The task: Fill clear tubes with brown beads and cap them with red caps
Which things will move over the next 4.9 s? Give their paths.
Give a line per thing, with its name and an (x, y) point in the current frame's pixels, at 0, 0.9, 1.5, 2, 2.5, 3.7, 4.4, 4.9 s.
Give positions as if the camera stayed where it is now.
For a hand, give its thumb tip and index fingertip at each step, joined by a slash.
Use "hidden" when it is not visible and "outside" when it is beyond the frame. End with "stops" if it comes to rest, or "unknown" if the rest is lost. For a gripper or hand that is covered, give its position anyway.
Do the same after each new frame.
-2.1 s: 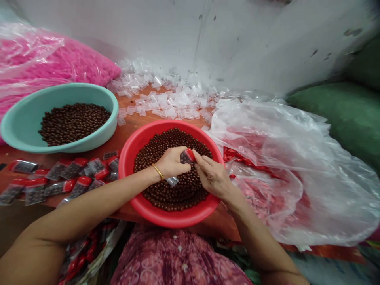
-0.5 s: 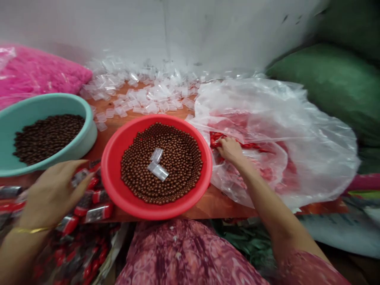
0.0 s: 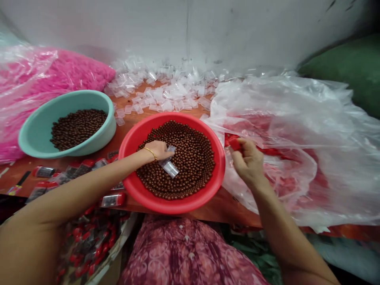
clear plastic tube: (170, 150) (164, 147) (186, 140) (186, 143) (183, 147) (182, 156) (182, 160) hidden
red cap: (235, 143) (207, 148) (208, 147) (210, 143) hidden (189, 154) (189, 160) hidden
left hand: (174, 153)/(163, 154) (163, 151)/(161, 148) (186, 146)/(187, 142) (187, 154)/(191, 141) (190, 157)/(189, 147) (186, 166)/(183, 164) (181, 164)/(179, 162) unknown
right hand: (233, 151)/(228, 147) (206, 152)/(200, 151) (207, 151)/(202, 151) (210, 148)/(203, 148) unknown

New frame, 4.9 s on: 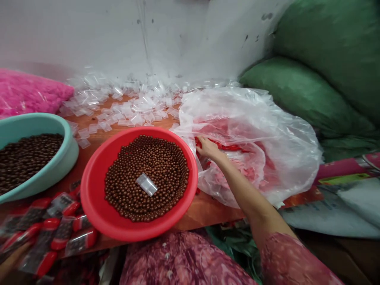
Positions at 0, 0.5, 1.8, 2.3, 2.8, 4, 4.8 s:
clear plastic tube: (147, 185) (147, 188) (147, 160) (147, 170) (150, 166) hidden (153, 160)
red cap: hidden hidden (161, 166) (158, 148) (166, 147) (168, 146) (164, 143)

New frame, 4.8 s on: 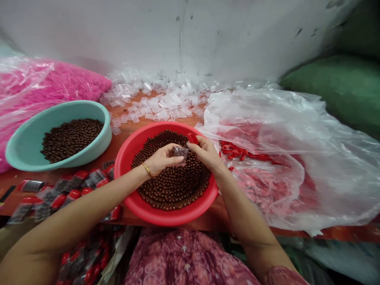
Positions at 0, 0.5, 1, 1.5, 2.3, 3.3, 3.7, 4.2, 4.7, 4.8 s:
clear plastic tube: (180, 153) (179, 154) (179, 152) (177, 152) (173, 152) (181, 168) (181, 167) (82, 181) hidden hidden
red cap: (192, 139) (190, 148) (184, 144) (179, 143) (178, 146) (187, 166) (185, 164) (89, 177) hidden hidden
left hand: (187, 159)/(183, 151) (186, 161)/(184, 157) (187, 160)/(183, 153) (183, 157)/(178, 154) (181, 157)/(177, 156) (182, 176)/(182, 173) (181, 172)/(180, 167) (88, 181)/(80, 186) (151, 153)/(159, 156) (161, 154)/(166, 157)
right hand: (187, 143)/(189, 146) (182, 157)/(188, 154) (186, 146)/(182, 148) (185, 146)/(176, 138) (182, 152)/(172, 143) (183, 135)/(167, 134) (184, 133)/(166, 134) (216, 141)/(206, 144) (235, 154)/(229, 150) (229, 152)/(227, 147)

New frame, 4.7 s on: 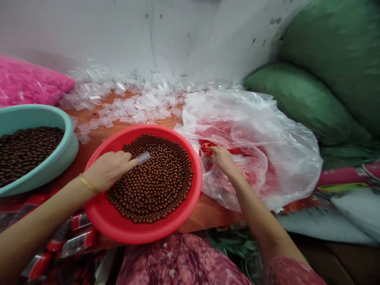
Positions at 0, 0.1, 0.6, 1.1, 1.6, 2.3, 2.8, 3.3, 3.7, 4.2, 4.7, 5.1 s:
clear plastic tube: (142, 158) (147, 156) (137, 164) (145, 162) (156, 159) (156, 164) (155, 164) (153, 160) (151, 159) (150, 167) (158, 176) (156, 177)
red cap: hidden hidden hidden (209, 145) (207, 146) (166, 154) (169, 156) (169, 148) (162, 151) (161, 163) (168, 172) (163, 174)
left hand: (127, 163)/(137, 164) (139, 162)/(146, 164) (133, 165)/(136, 162) (160, 163)/(161, 164) (162, 167)/(161, 157) (164, 171)/(164, 164) (164, 171)/(165, 168) (162, 164)/(163, 160) (163, 165)/(161, 160) (163, 171)/(161, 169) (163, 183)/(159, 180) (160, 179)/(158, 171)
right hand: (213, 152)/(208, 148) (207, 151)/(205, 146) (211, 152)/(210, 146) (207, 149)/(205, 147) (199, 150)/(199, 153) (171, 158)/(166, 155) (161, 167)/(162, 157) (172, 151)/(167, 150) (168, 159)/(159, 149) (168, 171)/(155, 158) (163, 140)/(148, 145) (152, 143)/(139, 147)

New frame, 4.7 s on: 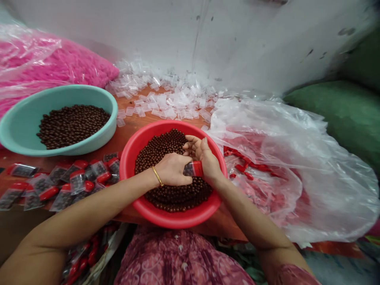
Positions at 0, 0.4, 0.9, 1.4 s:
clear plastic tube: (189, 169) (185, 170) (99, 158) hidden
red cap: (198, 169) (191, 169) (106, 153) hidden
bunch of red-capped bead tubes: (65, 180) (65, 180) (65, 180) (64, 207)
left hand: (189, 178)/(186, 174) (186, 174)/(184, 166) (113, 160)/(108, 160) (87, 200)/(90, 191)
right hand: (203, 137)/(183, 138) (188, 138)/(172, 139) (212, 146)/(199, 151) (206, 151)/(196, 158)

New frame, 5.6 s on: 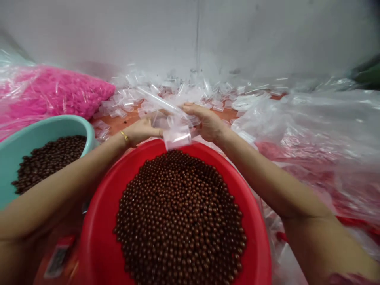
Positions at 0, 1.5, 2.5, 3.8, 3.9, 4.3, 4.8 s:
bunch of empty clear tubes: (173, 125) (169, 185) (162, 196) (162, 202) stops
clear plastic tube: hidden hidden hidden hidden hidden (160, 254) (202, 228)
left hand: (176, 136)/(177, 126) (157, 179)/(167, 166) (161, 224)/(171, 215) unknown
right hand: (180, 111)/(174, 112) (177, 177)/(166, 151) (189, 240)/(176, 210) (157, 279)/(178, 278) (163, 254)/(176, 229) (326, 240)/(298, 224) (312, 225)/(308, 216)

